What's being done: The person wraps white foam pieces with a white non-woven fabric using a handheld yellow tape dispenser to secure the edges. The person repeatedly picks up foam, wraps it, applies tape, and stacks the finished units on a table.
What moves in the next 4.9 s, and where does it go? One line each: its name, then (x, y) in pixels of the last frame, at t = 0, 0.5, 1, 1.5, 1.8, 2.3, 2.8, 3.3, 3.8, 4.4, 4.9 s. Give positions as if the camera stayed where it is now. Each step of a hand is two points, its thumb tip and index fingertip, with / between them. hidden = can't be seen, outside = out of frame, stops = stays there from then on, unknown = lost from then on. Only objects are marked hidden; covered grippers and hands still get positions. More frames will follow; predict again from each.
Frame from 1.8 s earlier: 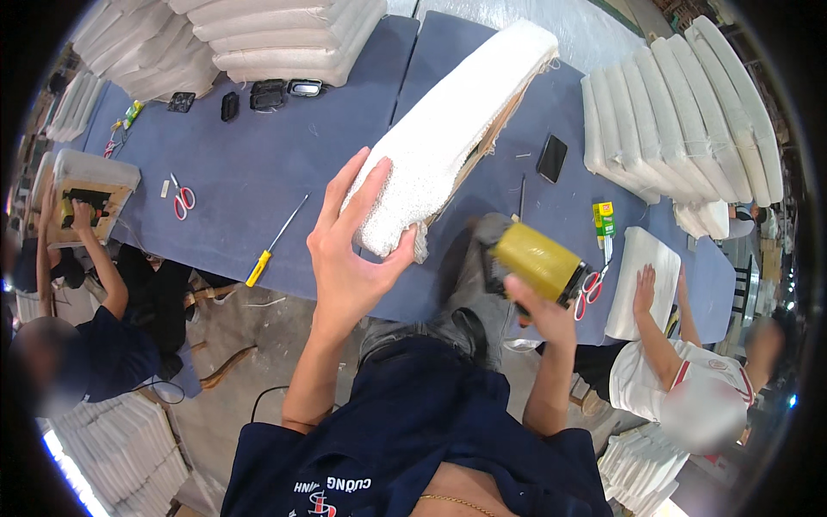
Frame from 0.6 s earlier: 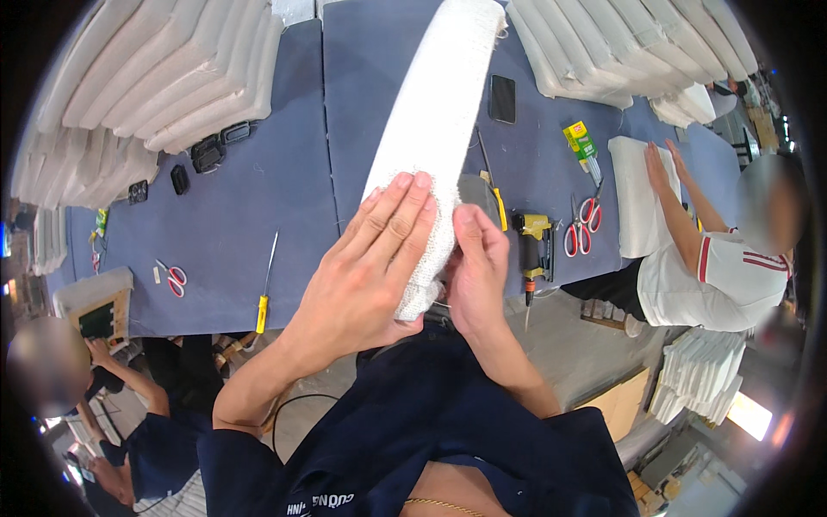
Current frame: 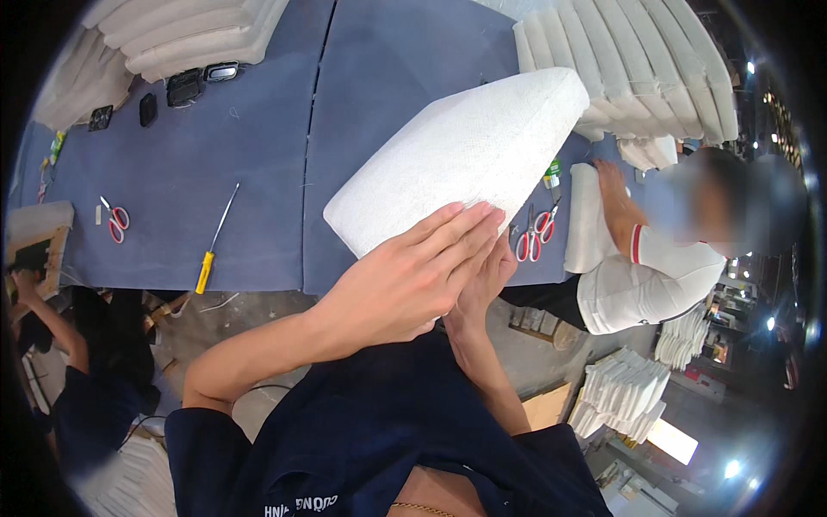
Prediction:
white fabric-covered seat cushion with wooden frame: (455, 162) (455, 181) (456, 183) (457, 190) (462, 193) (469, 192) (426, 97) (395, 92) (361, 105) (369, 101) (375, 72)
yellow pneumatic staple gun: (506, 239) (506, 239) (506, 239) (506, 239) (506, 239) (506, 239) (506, 239) (506, 239) (489, 230) (495, 163) (401, 116)
left hand: (426, 304)/(488, 235) (446, 324)/(458, 203) (446, 305)/(474, 211) (455, 313)/(477, 215) (458, 319)/(467, 221) (481, 214)/(484, 176) (383, 104)/(359, 67) (327, 92)/(314, 36) (344, 85)/(320, 33) (331, 76)/(311, 28) (312, 82)/(304, 26)
right hand: (493, 225)/(464, 223) (513, 218)/(477, 205) (514, 223)/(485, 207) (519, 230)/(492, 212) (523, 235)/(493, 217) (522, 237)/(490, 222) (414, 120)/(373, 147) (462, 187)/(461, 190) (479, 234)/(497, 219) (469, 167)/(473, 157) (356, 122)/(362, 104)

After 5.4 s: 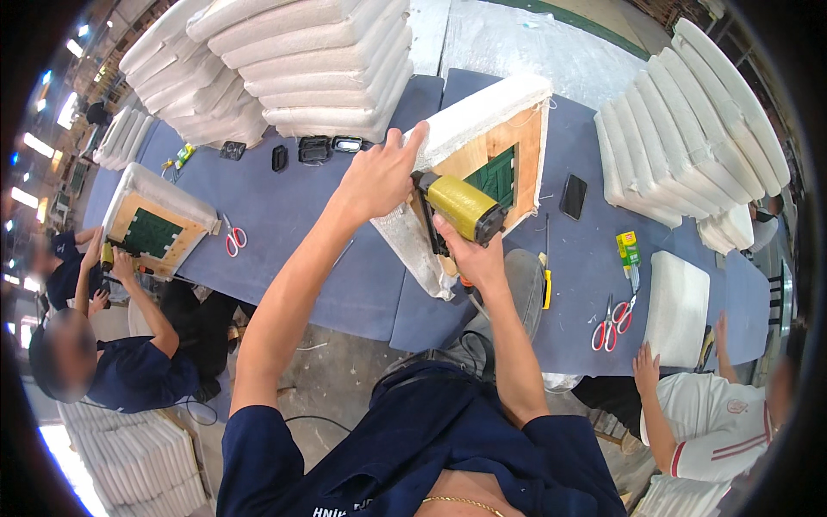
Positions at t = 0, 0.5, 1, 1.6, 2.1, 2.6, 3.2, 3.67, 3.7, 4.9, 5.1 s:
white fabric-covered seat cushion with wooden frame: (468, 165) (473, 170) (483, 174) (521, 214) (591, 187) (575, 210) (562, 210) (561, 213) (561, 212) (594, 225) (582, 212)
yellow pneumatic staple gun: (457, 212) (468, 236) (484, 252) (564, 317) (568, 324) stops
left hand: (402, 179)/(419, 123) (398, 222)/(414, 151) (396, 239)/(418, 173) (476, 300)/(451, 262) (595, 251)/(600, 189) (554, 252)/(555, 198) (454, 244)/(463, 240) (475, 246)/(455, 217) (489, 254)/(468, 215) (514, 245)/(500, 239) (503, 237)/(496, 248)
right hand: (436, 220)/(440, 207) (444, 241)/(450, 231) (458, 265)/(467, 245) (550, 326)/(562, 320) (602, 224)/(645, 195) (647, 175)/(666, 158) (670, 160)/(669, 158) (686, 203)/(669, 183) (684, 209)/(668, 188) (578, 249)/(631, 262) (567, 238)/(623, 248)

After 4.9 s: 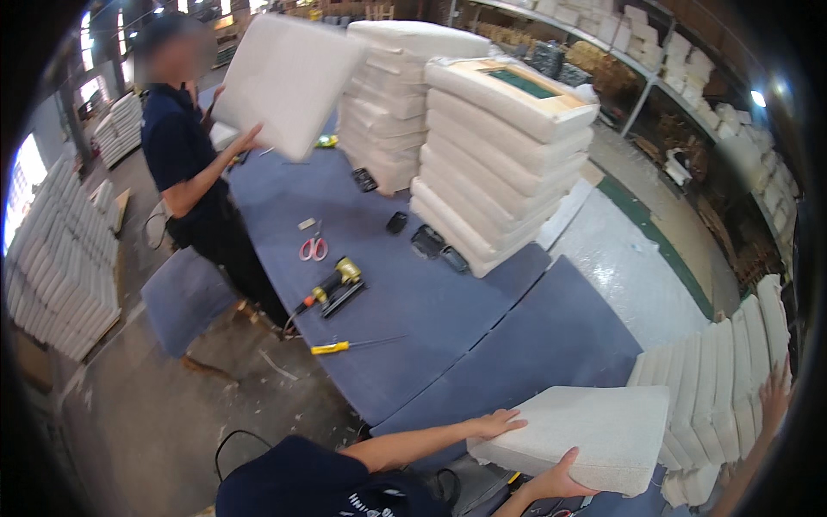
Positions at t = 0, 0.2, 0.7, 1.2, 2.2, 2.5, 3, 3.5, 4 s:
white fabric-covered seat cushion with wooden frame: (588, 437) (586, 423) (582, 428) (683, 410) hidden hidden hidden (790, 341) (790, 341)
left hand: (524, 421)/(512, 410) (519, 410)/(504, 414) (507, 418)/(505, 440) (586, 403)/(588, 395) (429, 413)/(442, 383) (429, 406)/(442, 380) (433, 414)/(447, 391) (427, 407)/(441, 385) (436, 403)/(445, 382)
right hand: (576, 448)/(606, 474) (573, 437)/(608, 461) (569, 459)/(601, 480) outside unknown

